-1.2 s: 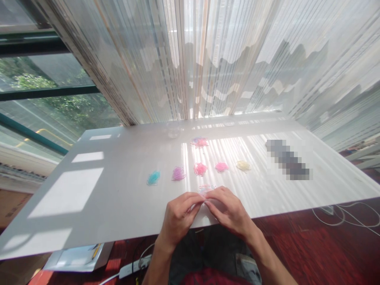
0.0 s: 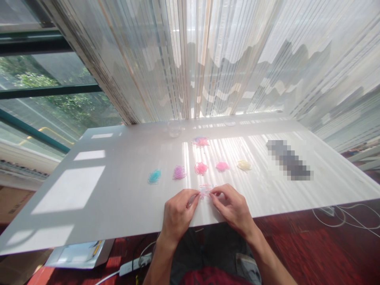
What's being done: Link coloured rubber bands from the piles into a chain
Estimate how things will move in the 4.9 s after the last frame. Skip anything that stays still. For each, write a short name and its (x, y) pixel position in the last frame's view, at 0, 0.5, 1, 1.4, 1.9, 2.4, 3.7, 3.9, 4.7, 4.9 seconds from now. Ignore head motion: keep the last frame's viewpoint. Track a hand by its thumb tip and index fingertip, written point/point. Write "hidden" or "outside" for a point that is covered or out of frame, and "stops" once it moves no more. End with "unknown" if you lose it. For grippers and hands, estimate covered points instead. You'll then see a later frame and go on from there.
left hand: (198, 196)/(200, 195) (204, 202)/(208, 193) (202, 200)/(204, 198) (202, 201)/(204, 199) (202, 201)/(204, 199) (201, 200)/(203, 200) stops
right hand: (213, 194)/(211, 195) (211, 199)/(208, 199) (209, 201)/(207, 199) (210, 200)/(208, 199) (210, 200)/(207, 199) (213, 197)/(210, 198) (252, 166)/(251, 167) (254, 165)/(254, 168) (259, 172)/(254, 172) (257, 173)/(251, 172)

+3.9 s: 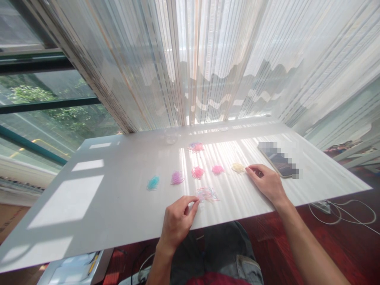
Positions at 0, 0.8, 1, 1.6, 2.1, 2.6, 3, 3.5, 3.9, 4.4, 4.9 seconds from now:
right hand: (247, 168)/(247, 170) (252, 174)/(247, 174) (250, 175)/(244, 174) (249, 179)/(242, 178) (244, 180)/(238, 181) (203, 201)/(201, 201) (204, 200)/(202, 201) (205, 200)/(203, 201) (205, 199)/(204, 201) (217, 179)/(217, 181) (217, 180)/(216, 181)

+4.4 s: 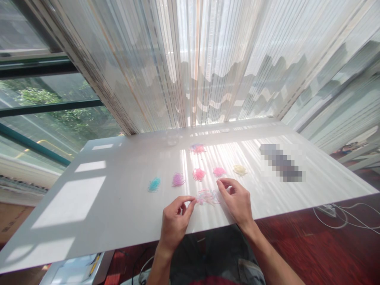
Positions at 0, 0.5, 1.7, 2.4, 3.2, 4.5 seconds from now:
right hand: (218, 181)/(218, 183) (218, 182)/(217, 183) (213, 191)/(210, 188) (204, 204)/(202, 204) (205, 204)/(204, 205) (206, 202)/(205, 204)

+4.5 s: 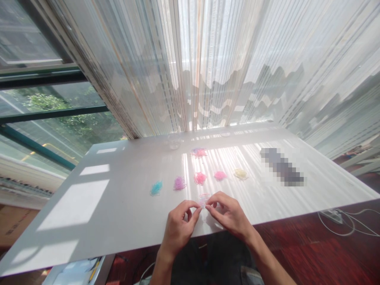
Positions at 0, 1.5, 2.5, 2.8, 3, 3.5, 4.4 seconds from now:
left hand: (199, 209)/(200, 210) (143, 197)/(143, 194) (200, 204)/(201, 203) (198, 204)/(200, 204) (199, 205)/(201, 205) (198, 205)/(200, 205) (200, 205)/(201, 202)
right hand: (207, 206)/(206, 207) (211, 201)/(209, 207) (212, 200)/(207, 200) (206, 206)/(202, 203) (208, 204)/(204, 205) (210, 200)/(206, 199) (209, 204)/(205, 204)

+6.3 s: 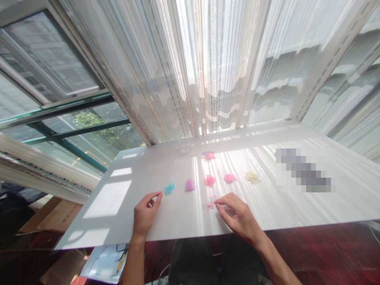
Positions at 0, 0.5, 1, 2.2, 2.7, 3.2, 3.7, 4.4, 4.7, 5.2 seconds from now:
left hand: (161, 194)/(161, 194) (160, 191)/(160, 192) (163, 194)/(164, 193) (207, 205)/(208, 206) stops

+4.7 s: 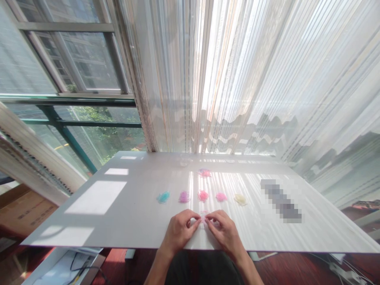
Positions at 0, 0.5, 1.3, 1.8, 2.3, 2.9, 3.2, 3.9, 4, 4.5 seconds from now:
right hand: (207, 219)/(204, 219) (207, 219)/(205, 220) (226, 197)/(225, 199) (225, 196)/(223, 198) (220, 208)/(217, 206) (204, 219)/(202, 219) (206, 217)/(204, 217) (206, 218)/(203, 217) (206, 218)/(203, 218) (212, 213)/(209, 213)

